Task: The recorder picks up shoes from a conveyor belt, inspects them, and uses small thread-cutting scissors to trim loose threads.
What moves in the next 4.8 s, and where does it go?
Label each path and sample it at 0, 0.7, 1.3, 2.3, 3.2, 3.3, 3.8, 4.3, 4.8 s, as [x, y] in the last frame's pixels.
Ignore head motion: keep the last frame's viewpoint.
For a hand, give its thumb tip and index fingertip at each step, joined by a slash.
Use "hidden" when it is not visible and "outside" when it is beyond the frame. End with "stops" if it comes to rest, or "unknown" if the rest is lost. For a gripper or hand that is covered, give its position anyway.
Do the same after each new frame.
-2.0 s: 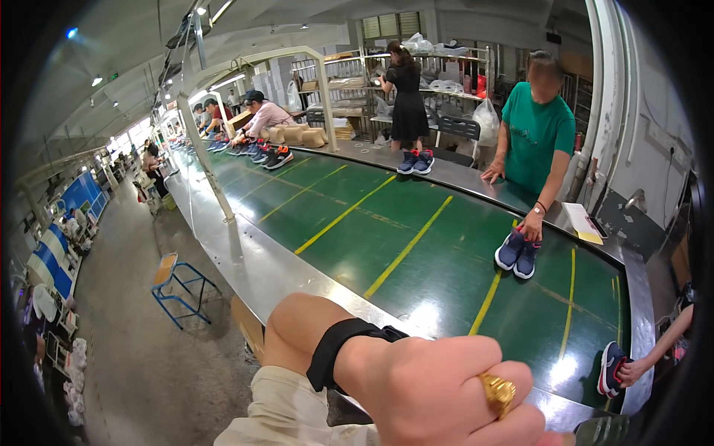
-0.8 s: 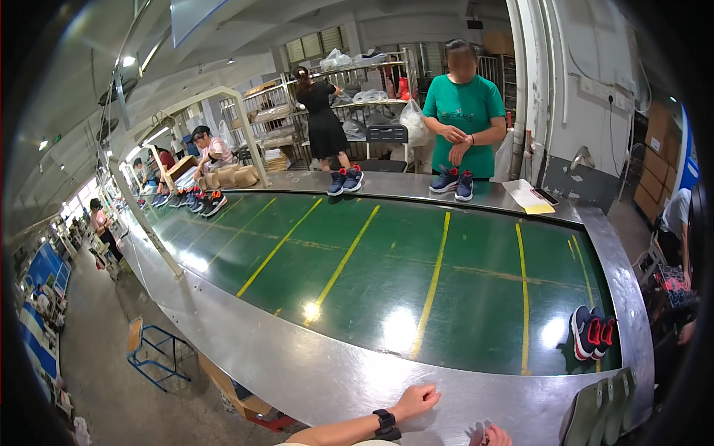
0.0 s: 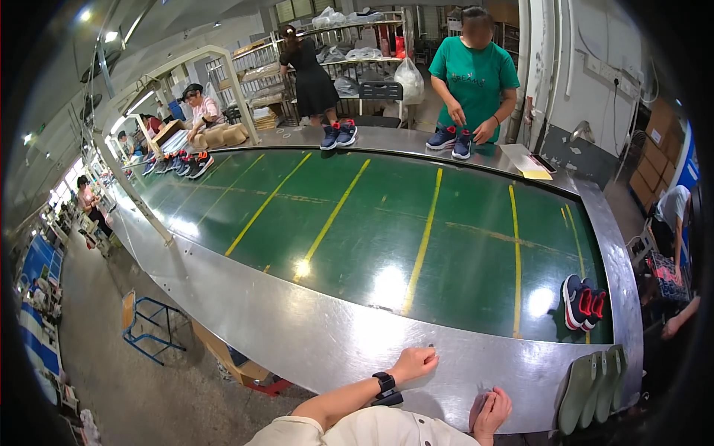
navy sneaker with red lining: [573, 302] [573, 302] [573, 302] [573, 302] [583, 294] [579, 294] [497, 331] [435, 343] [424, 339]
navy sneaker with red lining: [592, 306] [592, 306] [592, 306] [592, 306] [590, 297] [589, 298] [527, 319] [464, 344] [473, 346]
left hand: [436, 358]/[426, 361] [438, 359]/[426, 363] [438, 359]/[426, 362] [437, 360]/[427, 363] [431, 361]/[419, 365] [431, 360]/[419, 365] [448, 351]/[441, 346] [435, 358]/[422, 338] [397, 355]/[406, 341]
right hand: [491, 397]/[490, 396] [494, 401]/[492, 400] [492, 399]/[485, 402] [494, 401]/[484, 405] [555, 324]/[566, 311] [554, 321]/[564, 311] [504, 345]/[516, 334] [479, 362]/[489, 354] [483, 359]/[481, 356]

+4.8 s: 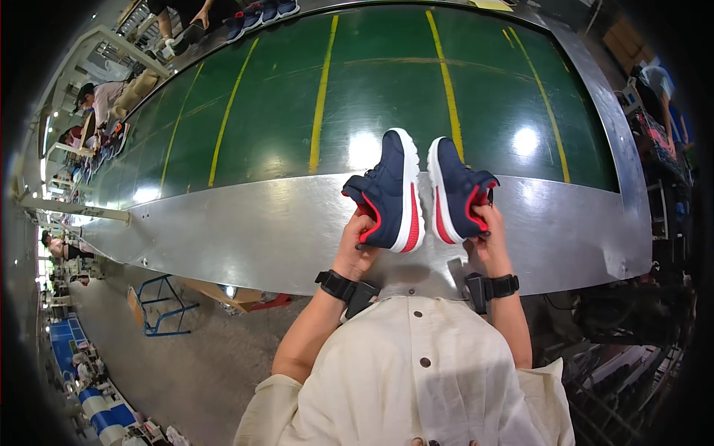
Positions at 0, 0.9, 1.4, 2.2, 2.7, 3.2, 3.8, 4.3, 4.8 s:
navy sneaker with red lining: [388, 195] [401, 185] [429, 171] [414, 185] [385, 192] [392, 196] [419, 213] [413, 198] [401, 199]
navy sneaker with red lining: [459, 192] [479, 190] [486, 173] [467, 181] [442, 202] stops
small black thread snips: hidden hidden [505, 218] [496, 210] [484, 221] [472, 214] [483, 188] [502, 198] [491, 196]
left hand: [373, 221]/[379, 201] [386, 220]/[375, 180] [423, 220]/[403, 174] [400, 199]/[397, 171] [358, 187]/[390, 178] [365, 198]/[383, 183] [395, 201]/[409, 190] [387, 215]/[385, 179] [373, 205]/[384, 184]
right hand: [478, 205]/[474, 202] [493, 218]/[486, 200] [485, 216]/[491, 201] [477, 214]/[477, 203] [473, 223]/[470, 214] [443, 209]/[457, 185] [462, 201]/[464, 190] [483, 229]/[477, 200] [470, 215]/[461, 182]

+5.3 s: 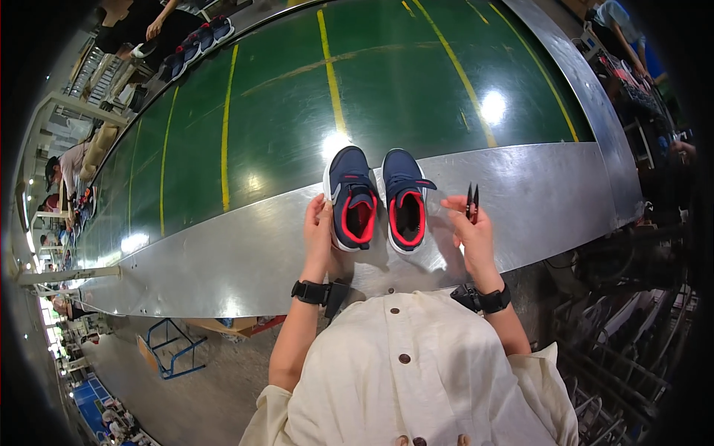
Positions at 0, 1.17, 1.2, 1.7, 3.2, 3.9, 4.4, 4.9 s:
navy sneaker with red lining: [351, 198] [331, 183] [331, 183] [304, 199] [296, 42] stops
navy sneaker with red lining: [405, 201] [384, 203] [378, 204] [356, 191] [263, 51] stops
small black thread snips: [472, 203] [431, 185] [423, 184] [484, 204] [477, 219] hidden hidden hidden
left hand: [326, 205]/[323, 194] [374, 218]/[400, 197] [369, 221]/[396, 203] [338, 220]/[348, 213] [344, 343]/[351, 345] [375, 335]/[378, 335] [376, 349]/[382, 346] [364, 352]/[373, 345]
right hand: [454, 211]/[452, 200] [412, 196]/[415, 183] [407, 194]/[410, 182] [469, 205]/[470, 202] [468, 216]/[470, 209] [482, 210]/[485, 204] [488, 209]/[491, 200] [488, 207]/[490, 200]

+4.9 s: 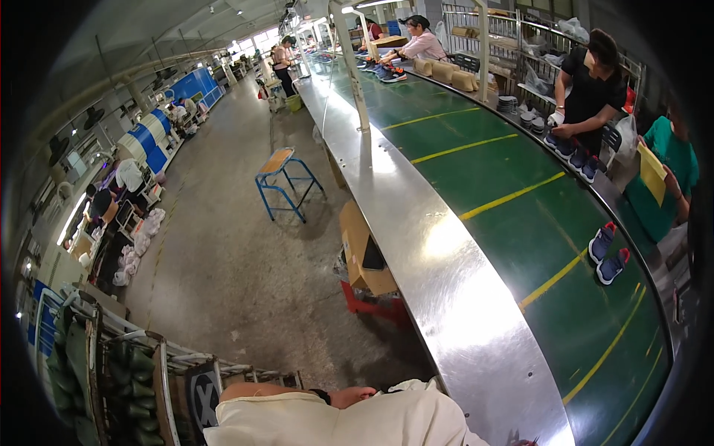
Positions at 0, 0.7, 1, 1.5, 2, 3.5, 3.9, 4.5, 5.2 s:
small black thread snips: hidden [526, 444] [525, 442] [522, 441] outside hidden [533, 385] [562, 391] [570, 378]
crumpled white tissue: hidden hidden hidden hidden hidden [388, 361] [511, 366] [537, 383] [548, 381]
left hand: [374, 395]/[381, 400] [360, 394]/[364, 387] [372, 388]/[374, 377] [377, 389]/[381, 379] [380, 390]/[378, 388] [391, 363]/[397, 362] [511, 369]/[521, 360] [538, 375]/[531, 377] [538, 385]/[544, 383]
right hand: [527, 445]/[531, 444] [523, 443]/[529, 440] [519, 441]/[526, 440] [516, 441]/[522, 441] outside outside/[532, 445] [523, 383]/[525, 380] [554, 385]/[549, 393] [550, 377]/[557, 366]

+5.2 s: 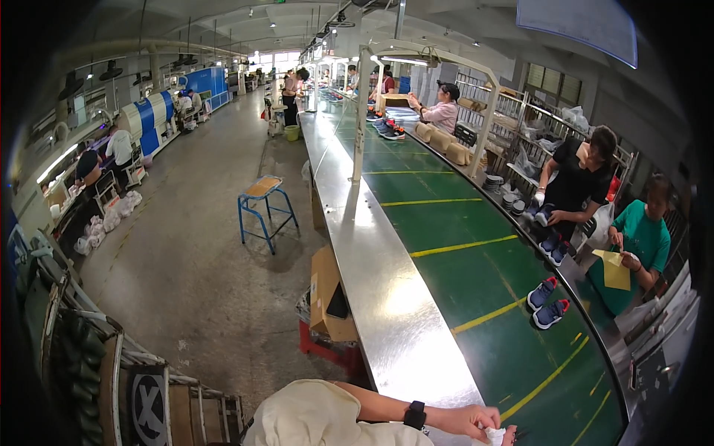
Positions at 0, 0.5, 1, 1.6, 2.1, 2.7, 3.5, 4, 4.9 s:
small black thread snips: [518, 435] outside hidden hidden hidden hidden outside hidden hidden
crumpled white tissue: [495, 436] [541, 377] outside [527, 441] [537, 439] [538, 440] hidden hidden hidden
left hand: [486, 439]/[492, 438] [523, 386]/[538, 367] outside outside/[559, 443] outside outside unknown
right hand: [498, 433]/[505, 425] [503, 425]/[499, 432] [495, 438]/[488, 444] outside outside [468, 444]/outside outside outside outside

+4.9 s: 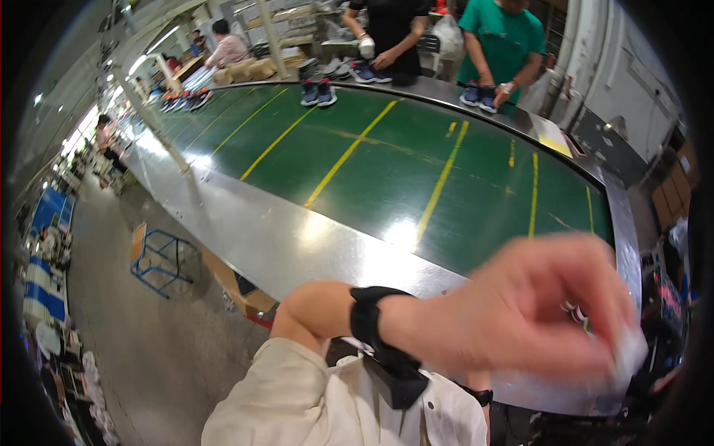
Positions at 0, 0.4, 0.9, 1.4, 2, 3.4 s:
small black thread snips: hidden [485, 321] [497, 283] [482, 284] [494, 306] [496, 308]
crumpled white tissue: [627, 357] [478, 218] [457, 258] [440, 279] [456, 316] hidden
left hand: [580, 364]/[590, 338] [445, 210]/[451, 201] [440, 261]/[445, 249] [438, 287]/[443, 267] [447, 322]/[454, 314] outside
right hand: [478, 324]/[477, 329] [474, 317]/[474, 322] [488, 283]/[476, 281] [458, 289]/[461, 286] [470, 311]/[471, 309] [482, 305]/[480, 311]

